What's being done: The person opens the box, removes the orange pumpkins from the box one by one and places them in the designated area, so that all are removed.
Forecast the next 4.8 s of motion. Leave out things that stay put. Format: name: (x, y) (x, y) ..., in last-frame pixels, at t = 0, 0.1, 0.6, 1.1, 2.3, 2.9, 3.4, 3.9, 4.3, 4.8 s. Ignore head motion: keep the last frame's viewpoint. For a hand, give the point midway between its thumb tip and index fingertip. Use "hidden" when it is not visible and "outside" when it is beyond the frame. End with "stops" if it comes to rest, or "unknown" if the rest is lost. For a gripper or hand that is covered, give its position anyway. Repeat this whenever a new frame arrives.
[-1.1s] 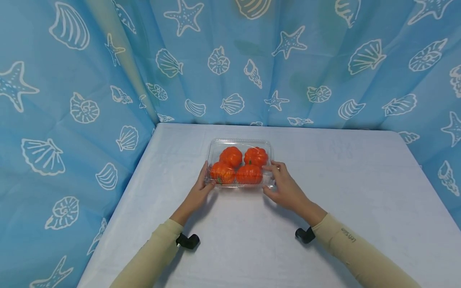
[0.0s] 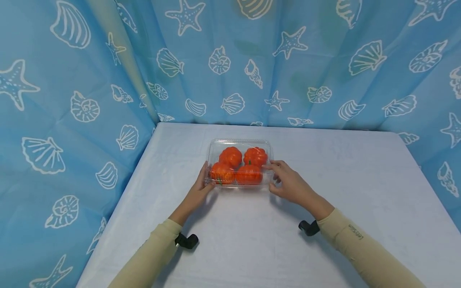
right hand: (268, 175) (268, 175) (268, 178) (272, 172) (275, 132) (275, 121) (274, 114) (274, 112) (273, 115) (272, 123)

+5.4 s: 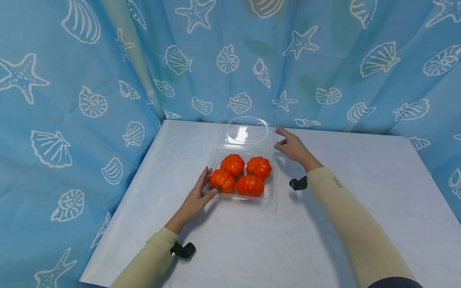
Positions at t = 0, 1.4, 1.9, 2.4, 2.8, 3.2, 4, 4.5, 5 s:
right hand: (278, 135) (277, 143) (278, 149) (271, 164) (263, 173) (256, 179) (254, 182) stops

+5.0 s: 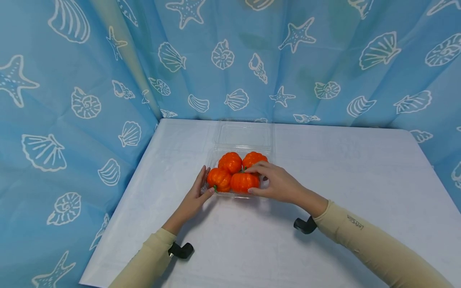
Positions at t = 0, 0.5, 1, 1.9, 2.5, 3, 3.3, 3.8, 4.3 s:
small orange pumpkin: (245, 182) (244, 182) (245, 183) (246, 179) (246, 179) (247, 178) (250, 176) (259, 171) (271, 163)
right hand: (249, 181) (250, 184) (252, 181) (252, 182) (252, 179) (254, 178) (257, 176) (266, 170) (278, 164)

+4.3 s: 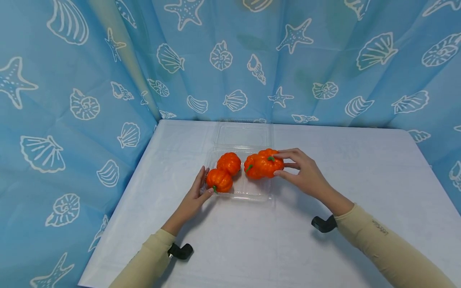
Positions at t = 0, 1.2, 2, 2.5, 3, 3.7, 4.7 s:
small orange pumpkin: (269, 163) (299, 162) stops
right hand: (276, 164) (305, 162) (309, 160) (309, 159) (310, 158) (295, 155) (261, 163)

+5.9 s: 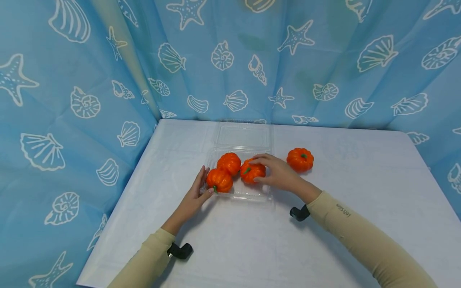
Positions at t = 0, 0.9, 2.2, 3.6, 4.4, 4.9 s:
small orange pumpkin: (253, 172) (252, 172) (270, 160) (316, 150) (330, 157) (322, 160)
right hand: (254, 171) (255, 171) (274, 160) (319, 151) (332, 155) (325, 157)

